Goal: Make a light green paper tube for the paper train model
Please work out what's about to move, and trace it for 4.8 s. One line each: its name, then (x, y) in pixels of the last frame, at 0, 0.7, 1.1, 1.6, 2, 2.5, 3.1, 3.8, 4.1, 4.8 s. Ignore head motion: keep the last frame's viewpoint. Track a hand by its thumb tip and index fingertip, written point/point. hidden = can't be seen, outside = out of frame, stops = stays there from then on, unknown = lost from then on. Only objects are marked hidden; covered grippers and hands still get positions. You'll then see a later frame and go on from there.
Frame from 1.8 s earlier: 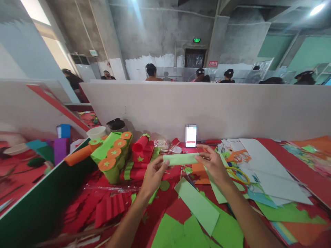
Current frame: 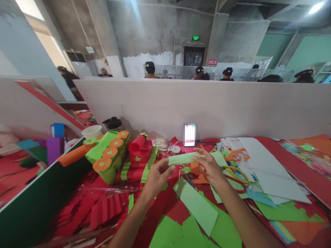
left hand: (176, 167)/(175, 164) (176, 170)/(181, 162) (172, 174)/(179, 175) (173, 173)/(178, 175) (168, 162)/(167, 166) (170, 162)/(169, 162) (170, 161)/(169, 160) (171, 163)/(170, 162) (171, 163)/(170, 165) (172, 163)/(170, 162)

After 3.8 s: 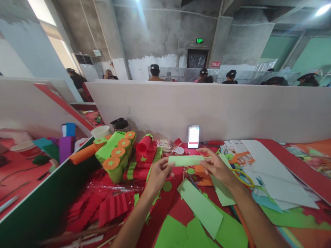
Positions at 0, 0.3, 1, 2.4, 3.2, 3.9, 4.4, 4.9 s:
light green paper tube: (186, 161) (187, 161) (187, 160) (183, 159) (189, 188) (185, 210) (182, 173) (178, 163)
left hand: (176, 163)/(175, 163) (177, 164)/(175, 166) (177, 163)/(175, 163) (174, 162)/(172, 162) (187, 177)/(187, 168) (191, 191)/(199, 185) (171, 160)/(169, 161) (164, 158)/(161, 160)
right hand: (200, 161)/(196, 152) (200, 162)/(196, 156) (200, 159)/(196, 154) (198, 161)/(196, 153) (200, 179)/(197, 168) (195, 198)/(192, 184) (197, 190)/(187, 160) (194, 170)/(186, 157)

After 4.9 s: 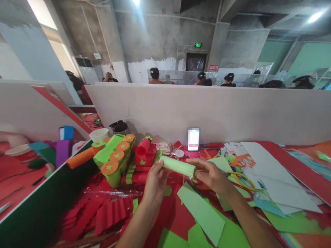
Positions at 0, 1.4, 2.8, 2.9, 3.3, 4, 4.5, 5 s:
light green paper tube: (178, 167) (190, 177) (194, 174) (194, 173) (194, 172) (191, 180) (185, 174) (183, 173)
left hand: (164, 162)/(161, 163) (177, 189)/(187, 185) (185, 180)/(188, 175) (185, 179)/(187, 173) (186, 177)/(184, 165) (187, 189)/(193, 194) (182, 183)/(187, 184) (181, 183)/(185, 182)
right hand: (194, 174)/(186, 161) (200, 178)/(192, 171) (205, 175)/(203, 165) (206, 175)/(203, 165) (207, 174)/(207, 162) (204, 177)/(204, 167) (237, 164)/(234, 162) (232, 172)/(237, 172)

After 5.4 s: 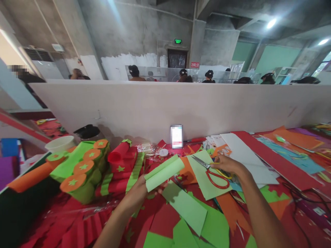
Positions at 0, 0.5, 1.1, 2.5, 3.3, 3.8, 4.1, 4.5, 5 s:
light green paper tube: (164, 173) (164, 173) (153, 164) (163, 171) (164, 172) (165, 172) (166, 173) (167, 173) (169, 175)
wide light green paper sheet: (208, 175) (209, 175) (210, 172) (183, 218) stops
red and yellow scissors: (212, 171) (211, 172) (212, 162) (190, 209) stops
orange paper sheet: (189, 174) (189, 174) (189, 174) (189, 174) (207, 173) (201, 170) stops
blue hot glue gun: hidden hidden hidden (209, 162) (213, 155) (217, 150) (220, 146) (215, 146) (191, 164)
left hand: (164, 185)/(169, 178) (162, 186)/(168, 177) (152, 177)/(154, 173) (161, 182)/(166, 178) (162, 183)/(166, 182) (162, 183)/(167, 182) (163, 184)/(168, 183) (164, 183)/(168, 184) (167, 185)/(172, 180)
right hand: (211, 167)/(217, 167) (213, 170)/(218, 168) (215, 157)/(212, 156) (209, 169)/(219, 173) (212, 163)/(215, 163) (217, 159)/(218, 159) (222, 157)/(218, 157) (214, 159)/(211, 155) (189, 169)/(191, 171)

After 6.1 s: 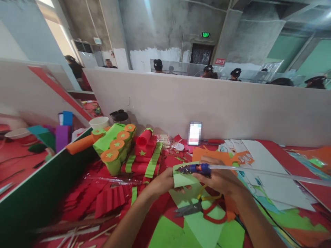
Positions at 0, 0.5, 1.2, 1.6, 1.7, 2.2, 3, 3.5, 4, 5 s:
blue hot glue gun: (197, 169) (199, 169) (202, 167) (205, 165) (205, 166) (209, 164) (209, 164) (221, 160) (219, 160) (222, 160)
right hand: (195, 172)/(204, 177) (195, 174)/(202, 177) (200, 171)/(205, 176) (202, 169)/(206, 173) (202, 169)/(206, 173) (206, 167)/(212, 172) (206, 167)/(211, 173) (219, 164)/(218, 167) (216, 163)/(219, 168) (219, 162)/(222, 168)

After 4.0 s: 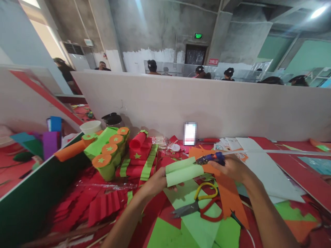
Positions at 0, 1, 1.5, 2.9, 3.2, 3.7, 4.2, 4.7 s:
light green paper tube: (184, 172) (184, 172) (185, 173) (189, 179) (189, 177) stops
blue hot glue gun: (213, 159) (216, 159) (215, 156) (196, 165) (204, 162) (194, 166) (195, 167) (198, 165)
left hand: (179, 184)/(185, 182) (182, 183)/(186, 182) (182, 184)/(186, 183) (184, 187)/(190, 188) (183, 185)/(190, 182) (185, 185)/(188, 186) (185, 185)/(189, 184) (184, 183)/(188, 177)
right hand: (210, 161)/(214, 167) (213, 161)/(217, 166) (214, 159)/(217, 162) (193, 169)/(201, 173) (202, 165)/(204, 170) (192, 169)/(200, 173) (193, 170)/(201, 174) (196, 168)/(202, 172)

